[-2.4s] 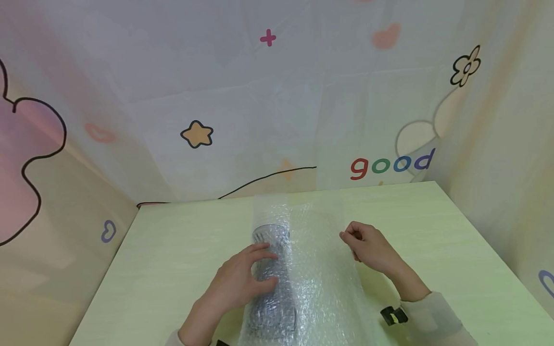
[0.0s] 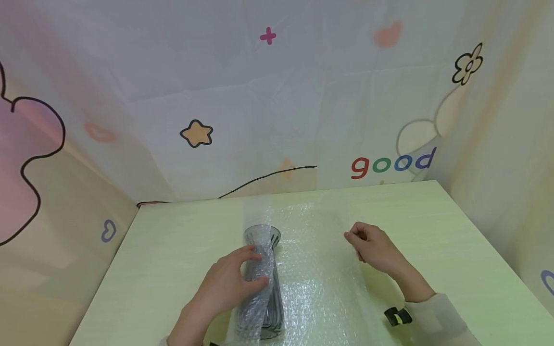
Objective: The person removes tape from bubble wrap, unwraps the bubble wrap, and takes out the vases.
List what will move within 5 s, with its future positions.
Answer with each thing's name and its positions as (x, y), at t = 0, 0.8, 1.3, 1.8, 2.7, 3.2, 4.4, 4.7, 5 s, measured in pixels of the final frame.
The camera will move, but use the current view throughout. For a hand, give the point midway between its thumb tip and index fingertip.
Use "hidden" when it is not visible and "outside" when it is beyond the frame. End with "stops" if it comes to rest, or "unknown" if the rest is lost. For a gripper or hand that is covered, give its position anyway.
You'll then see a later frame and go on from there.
ribbed gray glass vase: (261, 283) (257, 282) (255, 282) (253, 283) (247, 283) (243, 283) (238, 283) stops
clear bubble wrap sheet: (299, 272) (296, 273) (295, 272) (294, 272) (291, 271) (290, 271) (286, 271) stops
left hand: (269, 263) (260, 263) (259, 259) (258, 264) (255, 265) (248, 264) (235, 263) stops

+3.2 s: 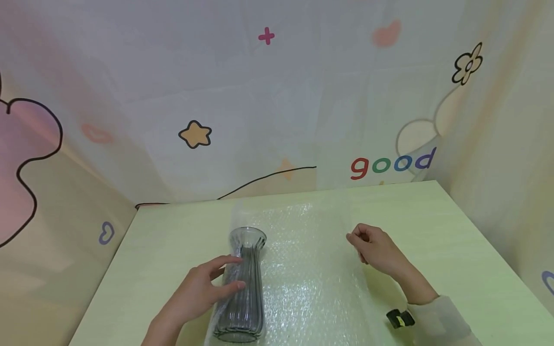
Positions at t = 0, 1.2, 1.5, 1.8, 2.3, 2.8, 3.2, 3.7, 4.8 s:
clear bubble wrap sheet: (290, 273) (286, 273) (285, 273) (284, 274) (280, 273) stops
left hand: (247, 266) (235, 265) (233, 265) (231, 265) (229, 264) (234, 270) (234, 283) (233, 286) (231, 282)

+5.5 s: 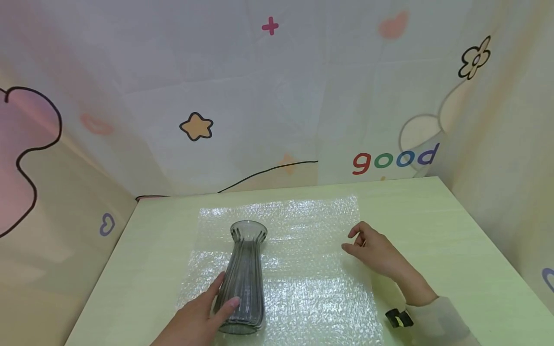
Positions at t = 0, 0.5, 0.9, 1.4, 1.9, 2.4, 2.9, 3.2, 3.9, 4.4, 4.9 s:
ribbed gray glass vase: (244, 278) (246, 278) (247, 278) (254, 277) (265, 277) (268, 277) (266, 277) (265, 276) (267, 277) stops
left hand: (238, 279) (239, 277) (238, 275) (247, 277) (259, 276) (266, 274) (259, 274) (259, 273) (258, 264) (263, 261) (266, 256)
right hand: (344, 238) (331, 251) (331, 251) (331, 251) (331, 251) (329, 252) (326, 249) (326, 249) (314, 246) (304, 252) (295, 255)

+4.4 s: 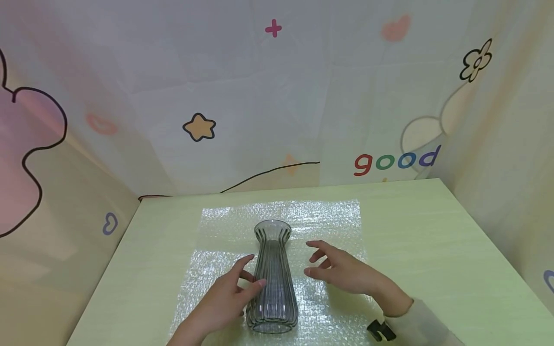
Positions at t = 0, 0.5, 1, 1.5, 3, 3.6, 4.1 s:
ribbed gray glass vase: (273, 277) (272, 277) (272, 277) (272, 277) (272, 277) (274, 268) (280, 253)
left hand: (265, 261) (267, 255) (268, 249) (270, 247) (269, 246) (271, 237) (276, 228)
right hand: (306, 252) (296, 255) (289, 252) (283, 249) (279, 248) (282, 240) (288, 230)

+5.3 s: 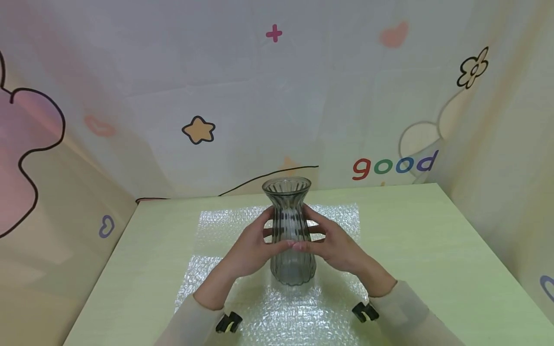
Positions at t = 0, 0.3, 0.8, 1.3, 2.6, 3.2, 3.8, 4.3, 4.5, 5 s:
ribbed gray glass vase: (291, 233) (293, 224) (299, 211) (314, 204) (383, 218) (395, 222) (396, 218) stops
left hand: (290, 218) (292, 211) (298, 204) (312, 197) (374, 207) (386, 211) (385, 208) stops
right hand: (298, 221) (301, 217) (304, 208) (320, 201) (378, 217) (394, 218) (393, 215) stops

